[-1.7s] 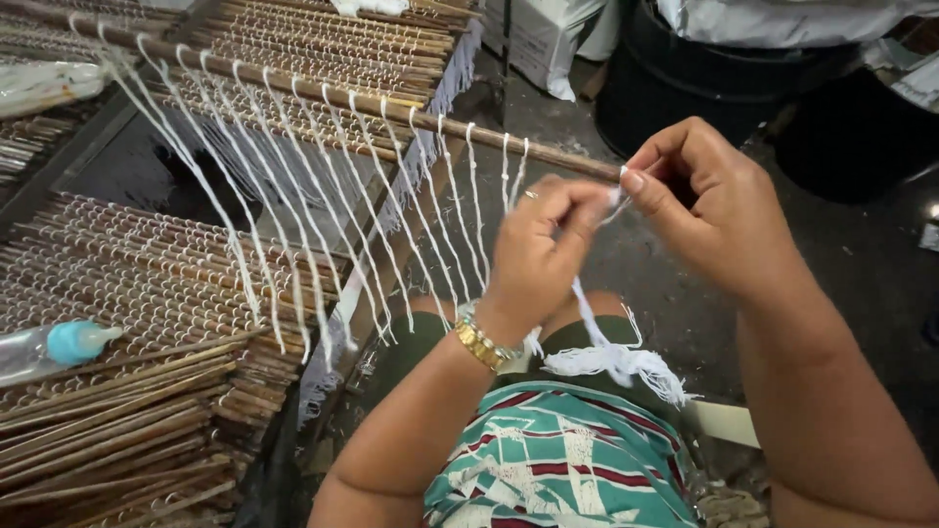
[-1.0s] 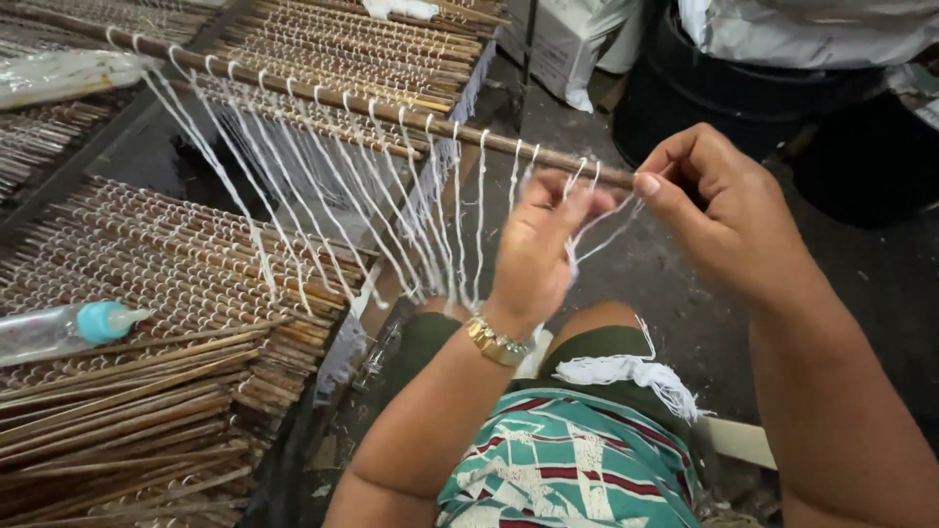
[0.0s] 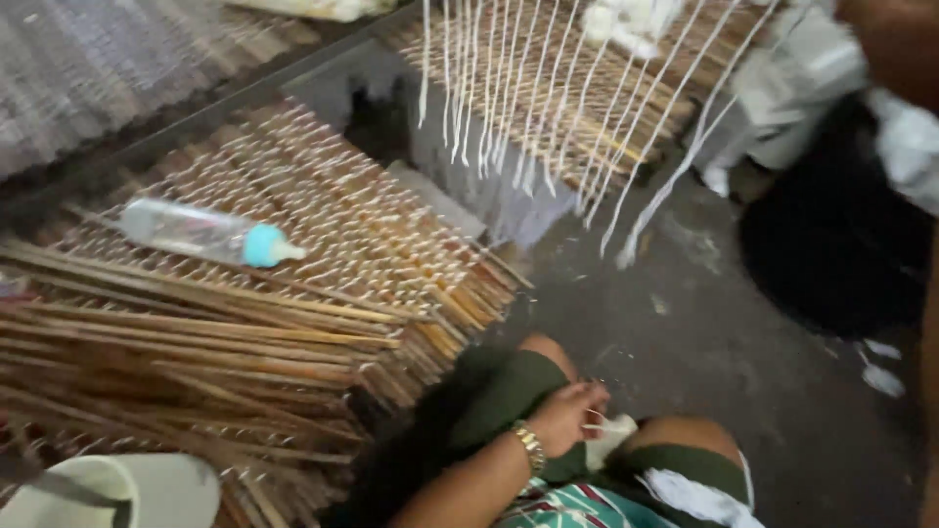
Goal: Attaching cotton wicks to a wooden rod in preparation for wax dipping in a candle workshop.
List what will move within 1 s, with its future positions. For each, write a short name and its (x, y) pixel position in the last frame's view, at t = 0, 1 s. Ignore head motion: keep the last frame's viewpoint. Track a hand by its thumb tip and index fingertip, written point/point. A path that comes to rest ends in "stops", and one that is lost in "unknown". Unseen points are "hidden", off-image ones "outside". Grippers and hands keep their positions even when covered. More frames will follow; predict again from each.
wooden rod with a full row of wicks: (560, 116) (476, 119)
right hand: (782, 24)/(790, 51) (575, 179)/(563, 176)

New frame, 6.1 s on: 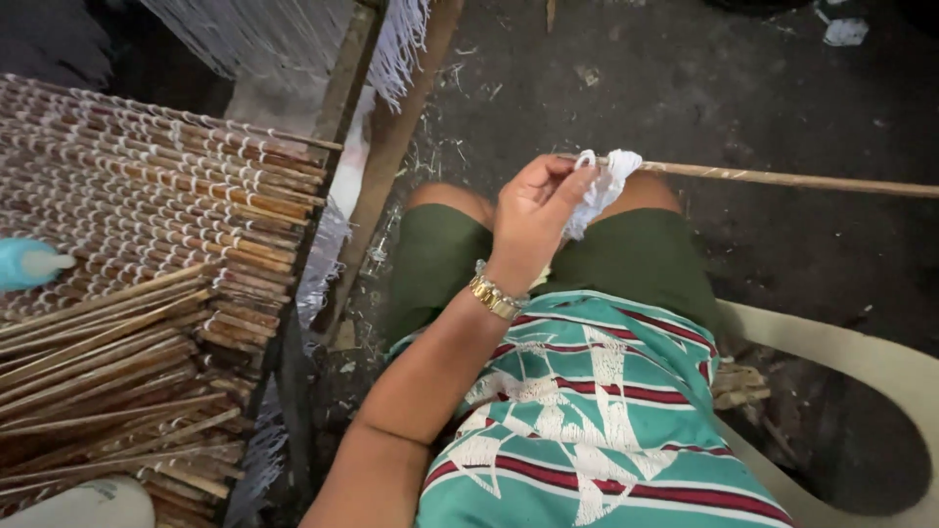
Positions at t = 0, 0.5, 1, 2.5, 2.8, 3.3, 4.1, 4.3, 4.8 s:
thin light wooden rod: (792, 180) (780, 180) (598, 148) (626, 132) (641, 132) (633, 146) (625, 139) (654, 111) (716, 93)
bundle of white cotton wicks: (605, 186) (598, 205) (671, 190) (687, 205) (674, 227) (677, 213) (663, 225) (680, 214) (693, 206)
left hand: (589, 173)/(586, 166) (554, 160)/(571, 149) (698, 172)/(718, 143) (670, 188)/(683, 184) (586, 139)/(599, 131) (672, 199)/(651, 119) (668, 200)/(675, 181) (552, 237)/(551, 160) (544, 268)/(555, 269)

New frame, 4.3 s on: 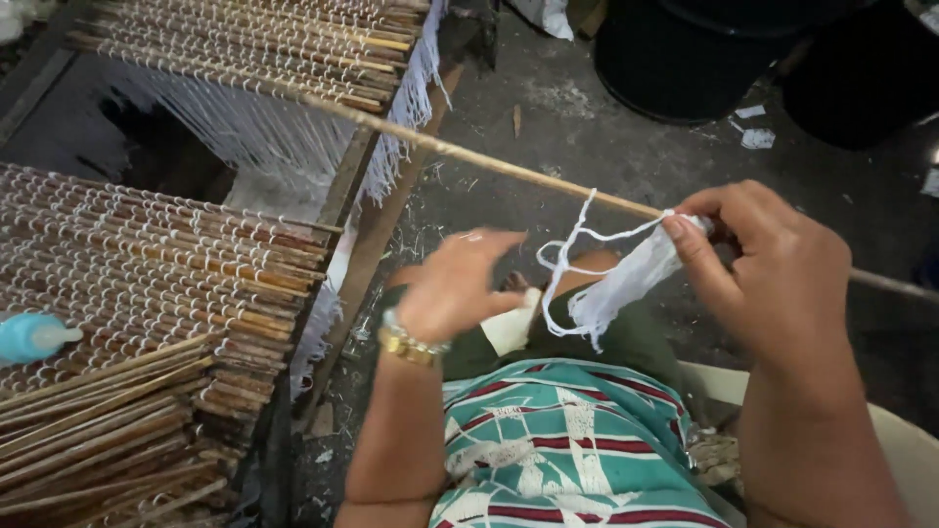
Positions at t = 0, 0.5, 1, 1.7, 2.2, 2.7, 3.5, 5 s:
thin light wooden rod: (602, 197) (645, 183) (616, 215) (601, 224) (613, 221) (582, 214) (592, 177) hidden
bundle of white cotton wicks: (631, 276) (640, 269) (647, 270) (624, 288) (622, 277) (596, 290) (655, 260) hidden
left hand: (529, 302)/(524, 237) (524, 332)/(534, 334) (514, 239)/(520, 207) (558, 234)/(575, 225) (549, 231)/(544, 226) (453, 192)/(467, 213) (415, 176)/(421, 186) (557, 167)/(554, 145)
right hand: (673, 218)/(679, 221) (714, 189)/(738, 189) (678, 216)/(676, 217) (648, 235)/(655, 240) (656, 234)/(641, 218) (633, 231)/(629, 219) (701, 203)/(702, 195) unknown

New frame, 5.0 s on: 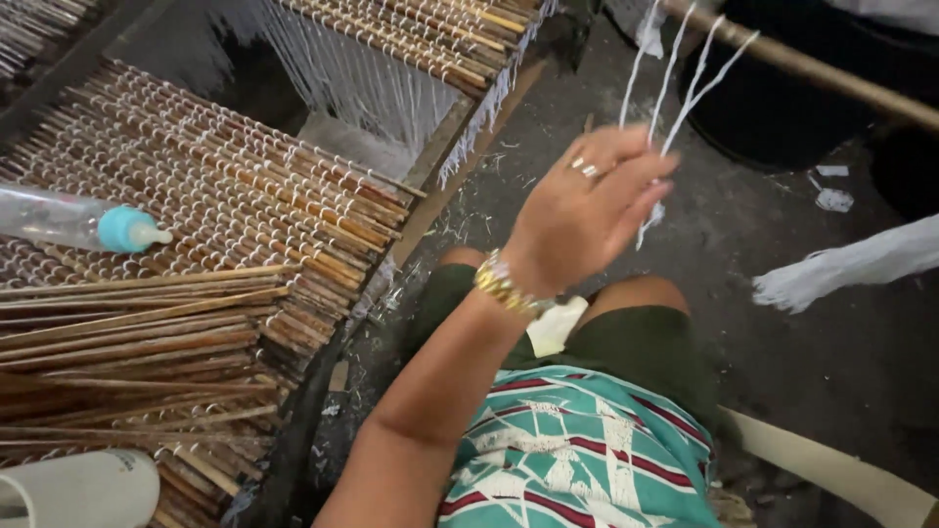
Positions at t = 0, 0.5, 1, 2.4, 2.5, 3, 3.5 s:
thin light wooden rod: hidden hidden (721, 129) (677, 213) (677, 208) (656, 212) (645, 205)
bundle of white cotton wicks: hidden hidden (781, 256) (744, 333) (741, 339) (746, 314) (726, 322)
left hand: (662, 188)/(666, 165) (585, 266)/(574, 270) (623, 359)/(600, 365) (719, 266)/(734, 267) (702, 237)/(714, 238) (735, 278)/(734, 287) (733, 281)/(741, 280)

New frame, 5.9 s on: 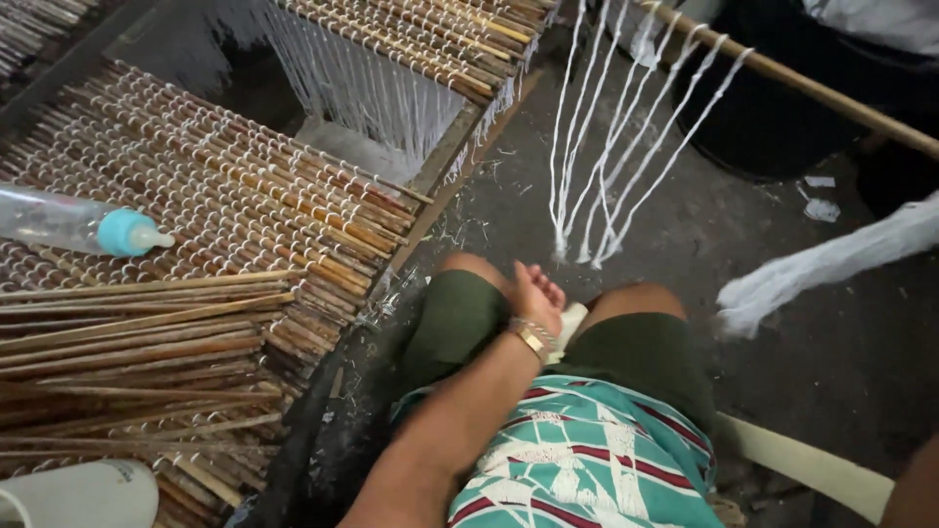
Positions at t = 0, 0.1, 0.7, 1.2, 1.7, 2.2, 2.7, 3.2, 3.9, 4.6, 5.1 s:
thin light wooden rod: hidden (769, 108) (579, 190) (555, 177) (590, 134) (593, 138) (602, 140) (600, 137) (598, 134) (572, 134) (549, 122)
bundle of white cotton wicks: hidden (819, 257) (743, 356) (766, 337) (753, 342) (733, 323) (727, 319) (721, 329) (718, 330) (732, 333) (744, 313)
left hand: (518, 263)/(536, 270) (584, 263)/(594, 263) (781, 310)/(778, 288) (760, 315)/(763, 313) (770, 318)/(769, 316) (734, 282)/(743, 286) (715, 266)/(717, 248) (713, 258)/(724, 266) (729, 280)/(729, 269) (721, 264)/(725, 264) (649, 204)/(657, 217)

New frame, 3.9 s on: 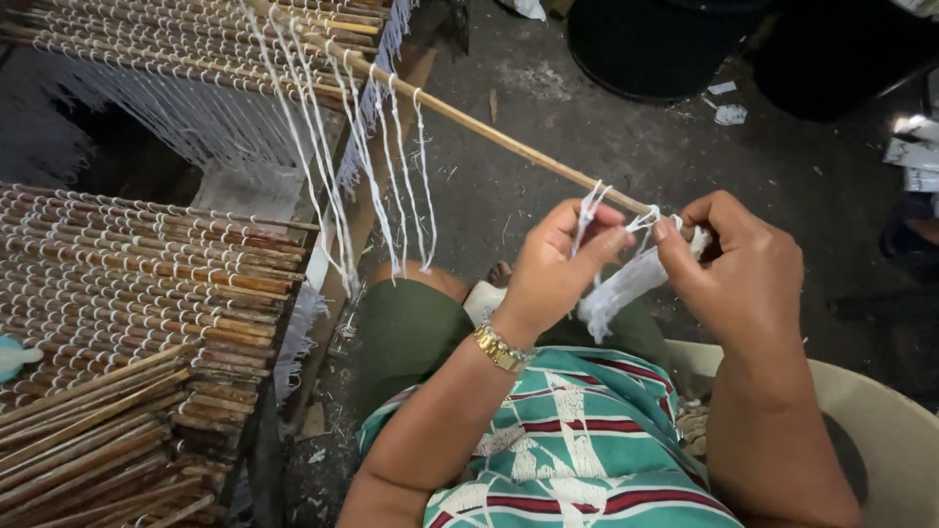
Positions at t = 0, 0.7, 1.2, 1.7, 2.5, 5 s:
thin light wooden rod: (462, 119) (436, 126) (404, 122) (385, 120) (409, 117) hidden
bundle of white cotton wicks: (631, 282) (643, 282) (645, 262) (640, 267) (634, 267) hidden
left hand: (620, 234)/(619, 222) (610, 221)/(616, 218) (519, 183)/(534, 193) (532, 186)/(543, 207) (513, 176)/(519, 200) (421, 90)/(422, 34)
right hand: (668, 231)/(681, 242) (660, 222)/(681, 234) (680, 222)/(669, 206) stops

